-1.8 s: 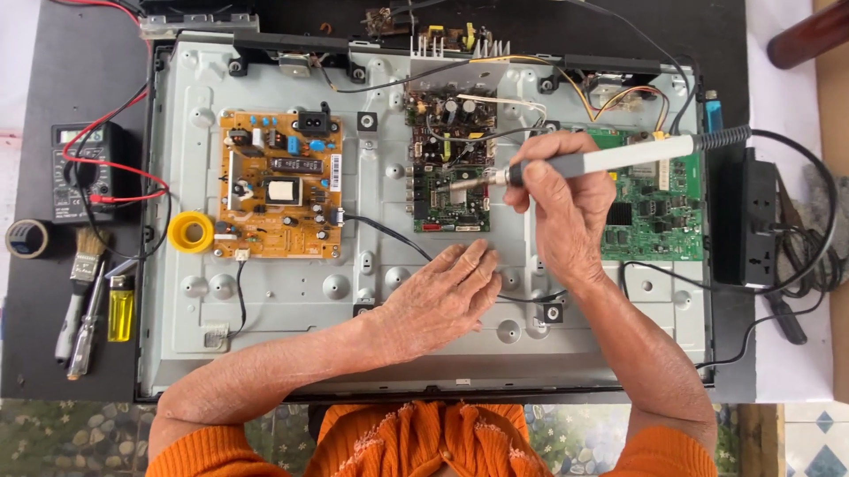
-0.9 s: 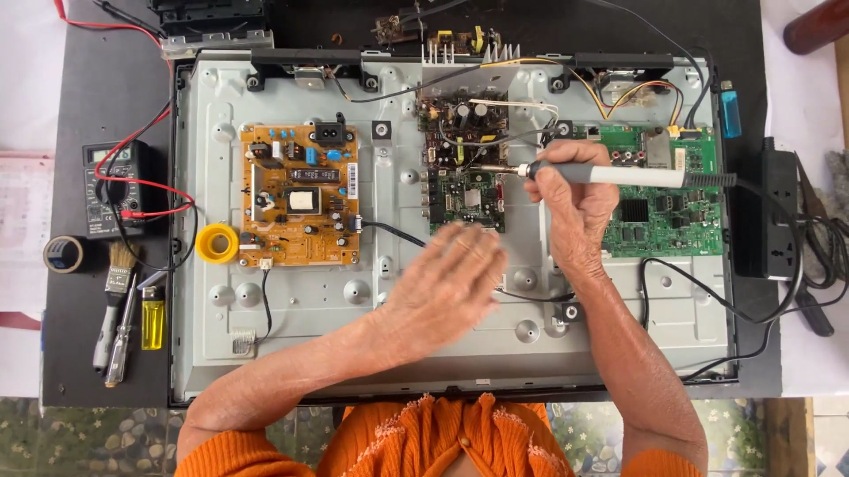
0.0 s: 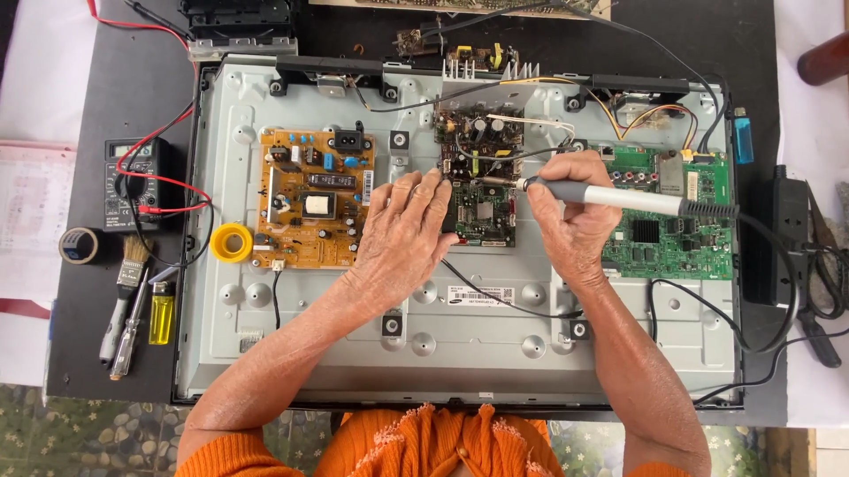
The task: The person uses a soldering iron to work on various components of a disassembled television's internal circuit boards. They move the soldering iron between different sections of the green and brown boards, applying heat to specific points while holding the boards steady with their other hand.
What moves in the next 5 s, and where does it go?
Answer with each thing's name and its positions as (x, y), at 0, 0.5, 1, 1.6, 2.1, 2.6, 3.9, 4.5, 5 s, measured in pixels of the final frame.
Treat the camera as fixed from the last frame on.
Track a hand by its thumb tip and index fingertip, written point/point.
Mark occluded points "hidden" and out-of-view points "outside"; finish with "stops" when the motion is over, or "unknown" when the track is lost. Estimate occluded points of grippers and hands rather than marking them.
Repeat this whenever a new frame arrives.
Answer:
white and grey soldering iron: (604, 196) (586, 207) (573, 204) (594, 198) (464, 184) (454, 150) (435, 144) stops
left hand: (454, 237)/(447, 187) (453, 236)/(452, 185) (455, 236)/(452, 184) (462, 237)/(457, 188) (315, 188)/(316, 169) (285, 178)/(291, 165) (312, 188)/(309, 186) (315, 191)/(317, 186) (315, 191)/(317, 187)
right hand: (535, 176)/(550, 175) (520, 182)/(535, 182) (509, 183)/(523, 182) (511, 191)/(532, 180) (403, 190)/(401, 173) (392, 166)/(391, 152) (371, 151)/(381, 149) (378, 151)/(386, 151) (379, 157)/(385, 155)

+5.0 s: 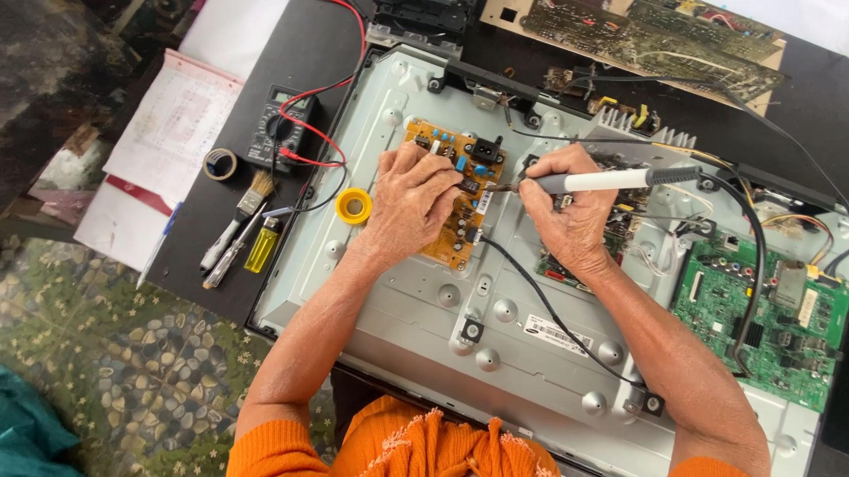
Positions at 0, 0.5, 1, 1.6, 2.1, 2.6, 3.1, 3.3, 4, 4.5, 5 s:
white and grey soldering iron: (584, 182) (570, 194) (573, 194) (590, 192) (556, 210) (569, 186) (566, 185) (566, 185) (562, 183) (567, 183) (591, 186)
right hand: (525, 174)/(532, 174) (516, 185)/(519, 181) (519, 182)/(523, 182) (528, 181)/(536, 181) (497, 199)/(503, 193) (508, 187)/(514, 179) (502, 188)/(510, 178) (501, 187)/(511, 178) (498, 191)/(506, 181) (502, 191)/(509, 182) (526, 183)/(534, 183)

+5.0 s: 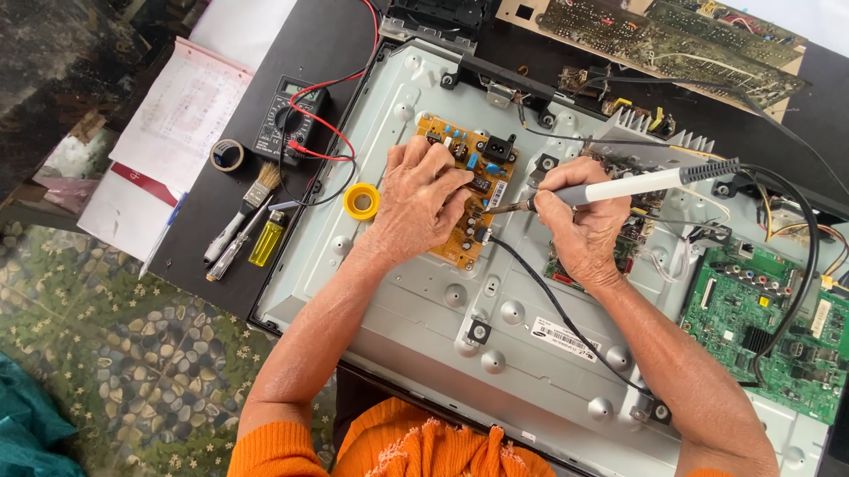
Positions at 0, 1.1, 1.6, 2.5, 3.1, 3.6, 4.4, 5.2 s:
white and grey soldering iron: (606, 189) (606, 177) stops

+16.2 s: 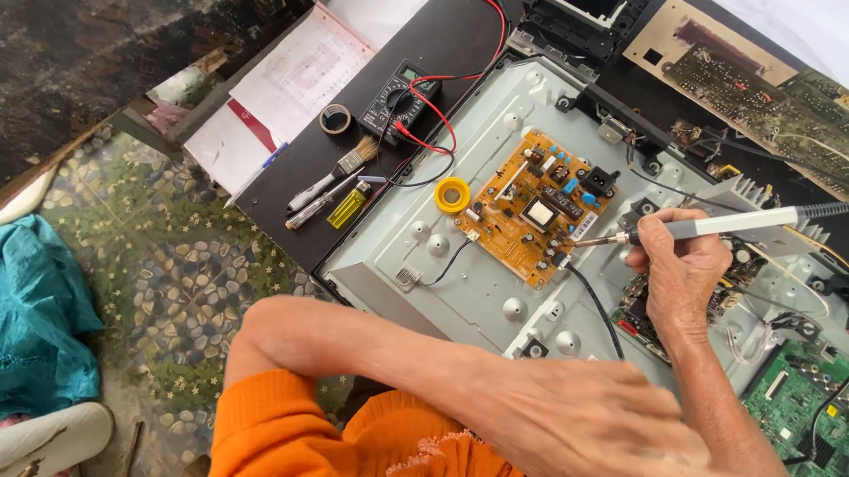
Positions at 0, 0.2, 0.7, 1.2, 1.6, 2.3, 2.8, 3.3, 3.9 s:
left hand: outside (530, 384)/(510, 338) (543, 272)/(540, 198) (607, 252)/(611, 187) (598, 249)/(587, 191) (624, 232)/(606, 195) (610, 212)/(622, 210) (618, 239)/(613, 208) (612, 198)/(623, 183)

